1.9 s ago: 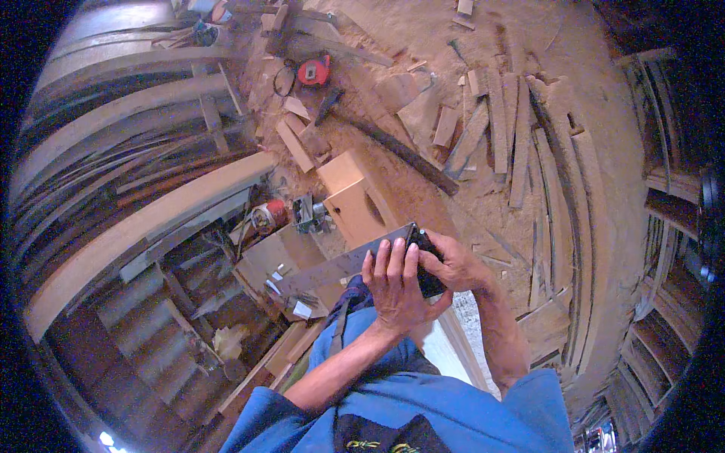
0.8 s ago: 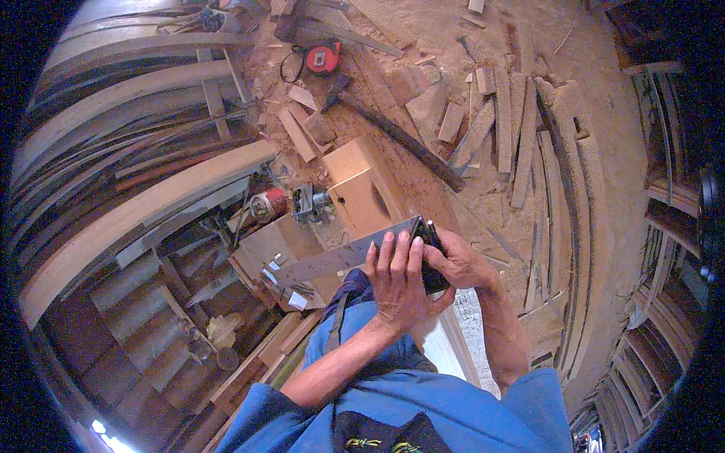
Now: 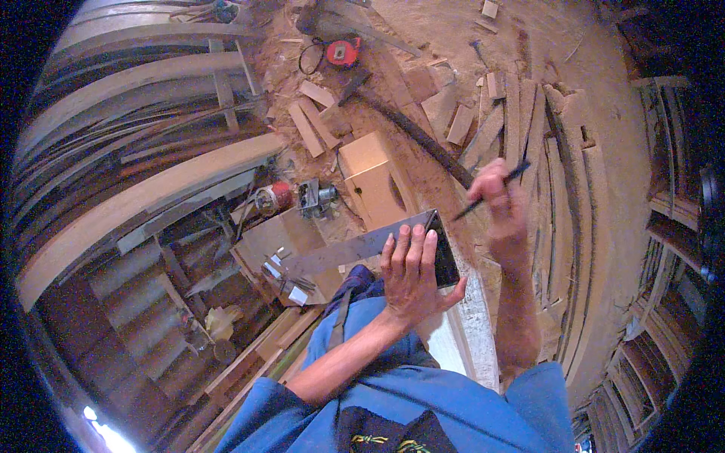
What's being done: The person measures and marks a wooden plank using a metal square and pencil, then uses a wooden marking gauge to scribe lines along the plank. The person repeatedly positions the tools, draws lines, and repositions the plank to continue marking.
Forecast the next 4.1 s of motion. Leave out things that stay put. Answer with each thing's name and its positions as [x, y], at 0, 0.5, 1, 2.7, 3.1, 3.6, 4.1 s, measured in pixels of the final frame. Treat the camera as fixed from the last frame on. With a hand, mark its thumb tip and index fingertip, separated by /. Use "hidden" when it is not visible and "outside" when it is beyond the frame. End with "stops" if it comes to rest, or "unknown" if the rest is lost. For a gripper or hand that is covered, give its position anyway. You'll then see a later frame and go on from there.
metal try square with black handle: [369, 245] [362, 247] [360, 216] [343, 218] [351, 208] [368, 169] [343, 58]
black pencil: [492, 190] [397, 189] [457, 226] [373, 176] [466, 140] [482, 220] [527, 312]
left hand: [463, 276]/[431, 232] [462, 274]/[432, 236] [450, 254]/[417, 204] [455, 246]/[420, 202] [454, 239]/[415, 190] [442, 258]/[419, 204] [291, 132]/[317, 97]
right hand: [477, 183]/[468, 196] [394, 194]/[415, 189] [435, 229]/[440, 214] [358, 182]/[371, 172] [437, 144]/[442, 146] [443, 226]/[440, 214] [513, 302]/[514, 289]

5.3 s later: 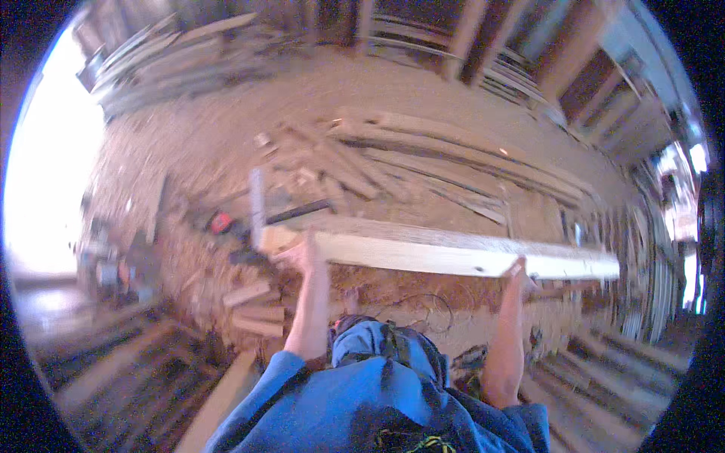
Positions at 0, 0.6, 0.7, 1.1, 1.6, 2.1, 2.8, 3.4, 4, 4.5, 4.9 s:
metal try square with black handle: [257, 210] [257, 210] [257, 210] [257, 210] [257, 210] [257, 210] [257, 210] [257, 210] [257, 210] [253, 227] [236, 276]
black pencil: [529, 277] [530, 284] [527, 285] [538, 327] [523, 359] [469, 400] hidden hidden [522, 294] [486, 271] [354, 208]
long pale wooden plank: [436, 257] [543, 273] [544, 273] [555, 314] [574, 360] hidden outside [195, 440] stops
left hand: [306, 230]/[269, 261] [465, 280]/[420, 257] [481, 288]/[443, 261] [502, 306]/[480, 272] [579, 340]/[588, 298] unknown
right hand: [525, 258]/[534, 277] [529, 269]/[524, 275] [530, 271]/[523, 274] [556, 319]/[546, 315] [528, 371]/[532, 363] [472, 406]/[473, 401] [399, 408]/[399, 406] [492, 395]/[490, 395] [523, 287]/[516, 284] [473, 265]/[470, 262] [340, 227]/[344, 210]

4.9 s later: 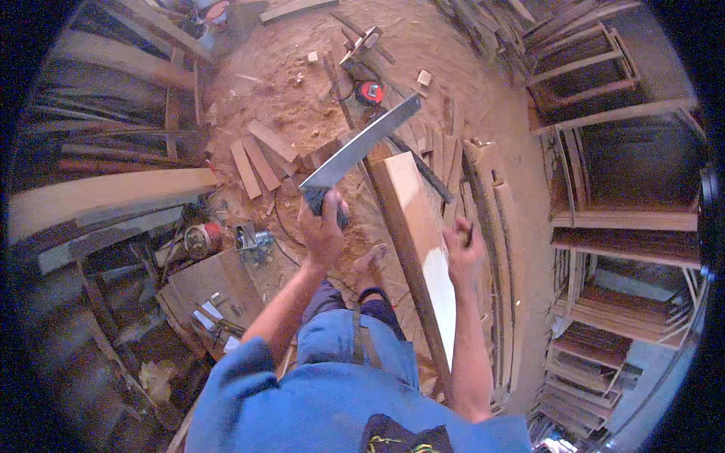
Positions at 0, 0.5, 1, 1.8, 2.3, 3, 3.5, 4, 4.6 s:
metal try square with black handle: [351, 153] [396, 199] [426, 199] [426, 198] [426, 197] [425, 201] [424, 199] [417, 169] [416, 170]
black pencil: [469, 234] [503, 224] [508, 229] [473, 204] [456, 191] [437, 179] [431, 169] [457, 167] [451, 165]
left hand: [331, 193]/[331, 192] [369, 224]/[374, 229] [400, 215]/[393, 219] [400, 214]/[397, 219] [400, 213]/[397, 218] [402, 216]/[398, 215] [400, 211]/[395, 217] [389, 185]/[388, 190] [389, 183]/[385, 191]
right hand: [446, 231]/[459, 223] [495, 213]/[488, 220] [520, 215]/[509, 221] [487, 192]/[481, 199] [466, 180]/[462, 184] [437, 165]/[440, 173] [433, 156]/[435, 165] [468, 154]/[469, 163] [460, 151]/[463, 161]

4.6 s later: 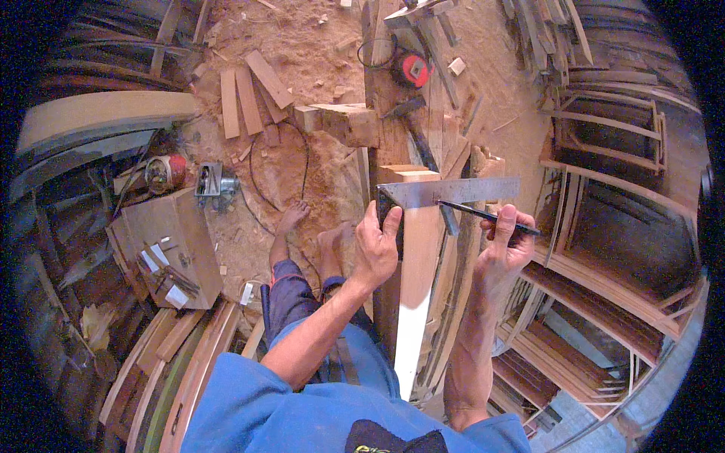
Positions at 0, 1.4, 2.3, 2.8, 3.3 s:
metal try square with black handle: [436, 193] [433, 193] [433, 395] [386, 430] [377, 438]
black pencil: [488, 216] [486, 177] hidden hidden hidden
left hand: [400, 204]/[388, 203] [401, 208]/[383, 206] [392, 416]/[413, 410] [350, 443]/[370, 441] [353, 449]/[365, 448]
right hand: [508, 206]/[504, 216] [490, 164]/[491, 182] [409, 417]/[409, 405] [355, 433]/[354, 428] [355, 441]/[354, 438]

